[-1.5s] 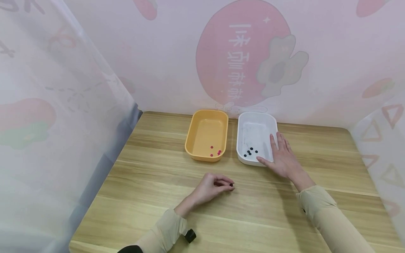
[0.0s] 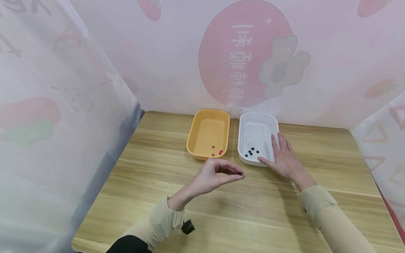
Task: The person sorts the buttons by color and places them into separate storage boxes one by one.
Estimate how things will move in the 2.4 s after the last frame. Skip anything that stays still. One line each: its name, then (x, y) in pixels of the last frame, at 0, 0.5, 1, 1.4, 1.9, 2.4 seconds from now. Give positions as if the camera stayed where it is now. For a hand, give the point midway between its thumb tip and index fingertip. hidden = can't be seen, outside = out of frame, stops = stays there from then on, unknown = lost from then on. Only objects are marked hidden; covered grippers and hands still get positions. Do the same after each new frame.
small black button: (240, 174) (244, 167) (246, 164) (250, 153) (254, 146) (257, 142)
left hand: (234, 175) (237, 169) (240, 165) (243, 155) (248, 147) (251, 142)

